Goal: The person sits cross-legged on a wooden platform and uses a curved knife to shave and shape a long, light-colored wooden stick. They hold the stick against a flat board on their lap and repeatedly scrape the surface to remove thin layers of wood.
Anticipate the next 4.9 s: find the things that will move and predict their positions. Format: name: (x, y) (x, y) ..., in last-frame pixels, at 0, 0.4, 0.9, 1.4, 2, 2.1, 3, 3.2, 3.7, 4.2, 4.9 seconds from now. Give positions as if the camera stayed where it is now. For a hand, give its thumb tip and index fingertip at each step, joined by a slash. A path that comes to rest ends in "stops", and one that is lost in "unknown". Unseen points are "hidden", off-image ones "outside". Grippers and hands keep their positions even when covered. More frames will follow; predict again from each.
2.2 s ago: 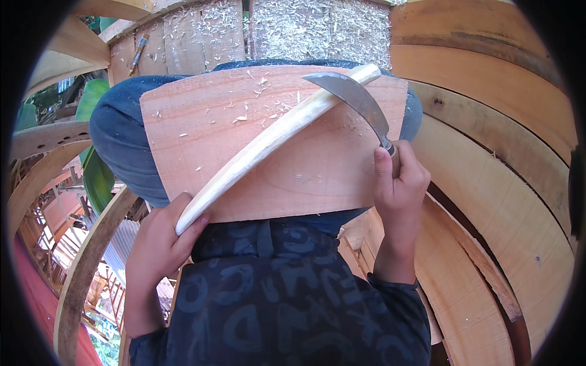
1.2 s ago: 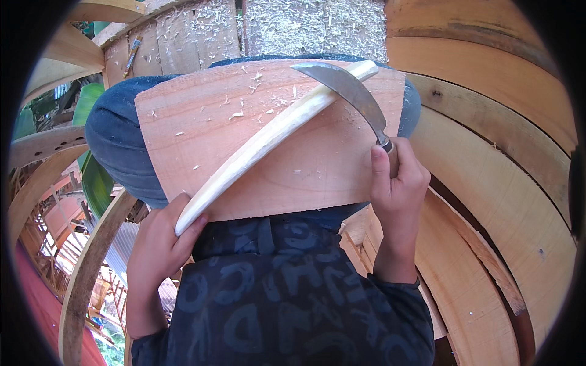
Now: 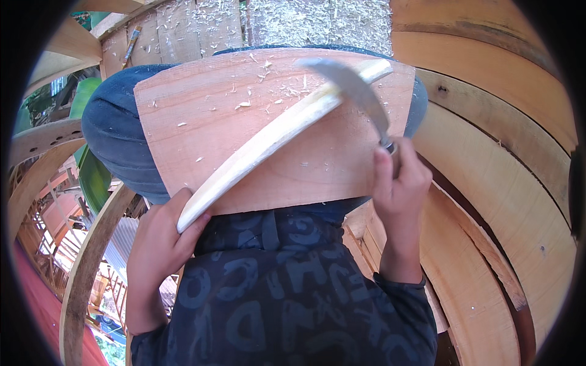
curved knife with wooden handle: (369, 101) (340, 115) (331, 124) (374, 93) (386, 100) (359, 106) (356, 96) (373, 92) (337, 106) (345, 101) (365, 88)
right hand: (367, 150)/(379, 151) (371, 146)/(381, 151) (354, 162)/(368, 164) (376, 140)/(389, 149) (382, 140)/(394, 147) (375, 142)/(389, 150) (372, 135)/(387, 145) (370, 133)/(384, 142) (367, 134)/(381, 143) (374, 133)/(385, 144) (361, 135)/(377, 145)

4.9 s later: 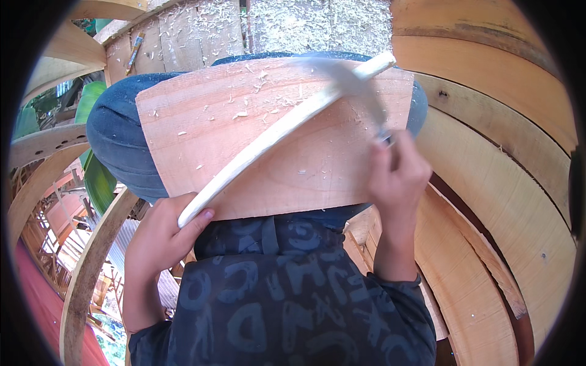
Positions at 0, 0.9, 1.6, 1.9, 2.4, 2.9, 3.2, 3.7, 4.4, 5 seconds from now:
long pale wooden stick: (279, 129) (283, 138) (272, 136) (275, 138) (275, 135) (274, 143) (274, 144) (272, 143) (280, 122) (280, 130)
curved knife with wooden handle: (363, 93) (404, 105) (377, 93) (371, 98) (349, 107) (422, 102) (345, 129) (406, 101) (302, 134) (417, 106)
left hand: (212, 211)/(200, 215) (212, 214)/(198, 218) (206, 219)/(192, 237) (209, 221)/(193, 235) (211, 219)/(196, 238) (204, 224)/(198, 233) (199, 217)/(188, 225) (203, 217)/(188, 222) (208, 207)/(195, 215) (212, 210)/(198, 219)
right hand: (359, 141)/(375, 150) (402, 149)/(410, 159) (367, 141)/(382, 148) (372, 143)/(386, 152) (378, 138)/(391, 151) (409, 142)/(408, 155) (354, 164)/(376, 171) (396, 146)/(413, 170) (321, 177)/(339, 169) (403, 150)/(411, 162)

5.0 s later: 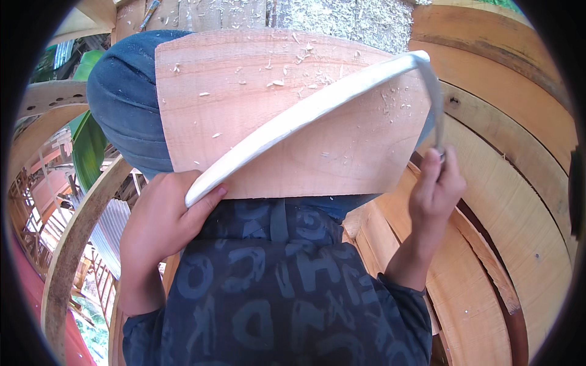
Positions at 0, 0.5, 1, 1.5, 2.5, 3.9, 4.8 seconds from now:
long pale wooden stick: (302, 112) (302, 111) (287, 99) (317, 98) (310, 91) (313, 99) (316, 103)
curved knife with wooden handle: (437, 107) (372, 104) (513, 140) (298, 100) (348, 120) (356, 121) (455, 89)
left hand: (221, 188)/(201, 199) (223, 185)/(199, 195) (213, 185)/(190, 203) (237, 170)/(206, 166) (241, 175)/(201, 167) (249, 193)/(210, 182) (247, 193)/(209, 179)
right hand: (421, 145)/(425, 158) (381, 139)/(398, 145) (485, 146)/(474, 156) (311, 140)/(331, 142) (356, 134)/(377, 149) (350, 134)/(387, 146) (444, 105)/(447, 129)

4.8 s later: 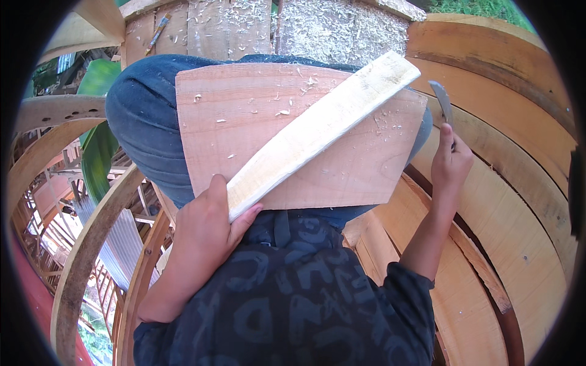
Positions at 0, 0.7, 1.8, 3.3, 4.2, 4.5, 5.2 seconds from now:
long pale wooden stick: (318, 126) (321, 131) (314, 126) (312, 134) (309, 136) (309, 134) (309, 131)
curved knife with wooden handle: (446, 107) (447, 99) (403, 99) (387, 124) (396, 114) (358, 140) (403, 105)
right hand: (435, 123)/(438, 144) (435, 113)/(439, 132) (395, 115)/(413, 136) (379, 143)/(403, 161) (383, 135)/(400, 157) (353, 154)/(385, 164) (383, 135)/(401, 153)

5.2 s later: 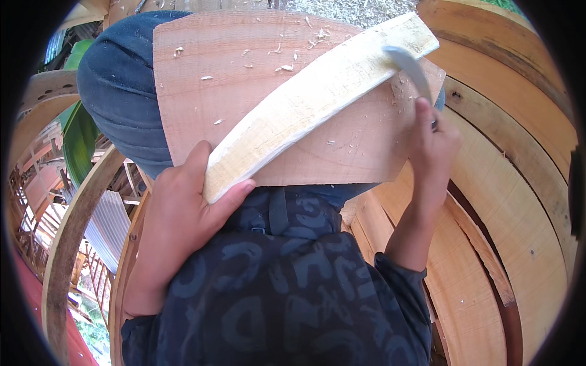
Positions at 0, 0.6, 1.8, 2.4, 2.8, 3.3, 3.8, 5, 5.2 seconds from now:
long pale wooden stick: (313, 95) (318, 90) (318, 99) (319, 92) (305, 93) (321, 84) (321, 87) (329, 88) (327, 87)
curved knife with wooden handle: (418, 78) (337, 125) (372, 104) (397, 92) (400, 82) (351, 90) (365, 85) (389, 61) (340, 81)
left hand: (241, 181)/(216, 159) (257, 177)/(219, 158) (256, 184)/(217, 166) (257, 181)/(217, 160) (235, 178)/(199, 159) (249, 170)/(242, 145) (253, 175)/(240, 153) (262, 177)/(239, 154) (262, 176)/(243, 153)
right hand: (397, 107)/(412, 130) (338, 145)/(384, 151) (391, 111)/(412, 131) (402, 96)/(419, 122) (389, 109)/(396, 130) (357, 114)/(369, 127) (371, 108)/(387, 126) (394, 78)/(413, 102) (351, 97)/(382, 113)

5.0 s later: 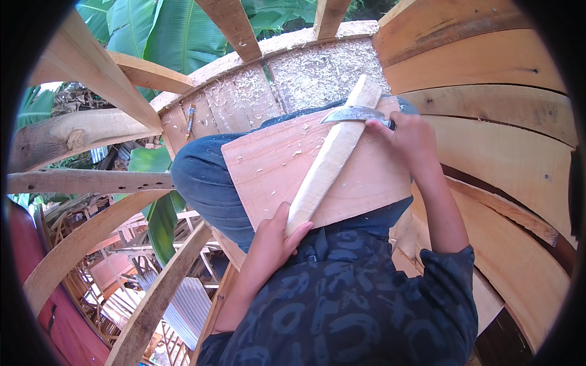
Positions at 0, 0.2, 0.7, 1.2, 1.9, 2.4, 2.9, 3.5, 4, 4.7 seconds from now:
long pale wooden stick: (333, 153) (331, 153) (332, 152) (336, 151) (338, 157) (344, 158) stops
curved knife with wooden handle: (362, 113) (337, 146) (361, 114) (367, 111) (360, 128) (364, 126) (385, 108) (364, 130) (357, 141) (366, 126)
right hand: (367, 124)/(395, 130) (345, 153)/(377, 152) (365, 127)/(394, 138) (371, 122)/(400, 132) (367, 137)/(397, 146) (370, 136)/(399, 145) (378, 129)/(408, 140) (384, 126)/(408, 142) (363, 150)/(395, 151) (377, 130)/(404, 136)

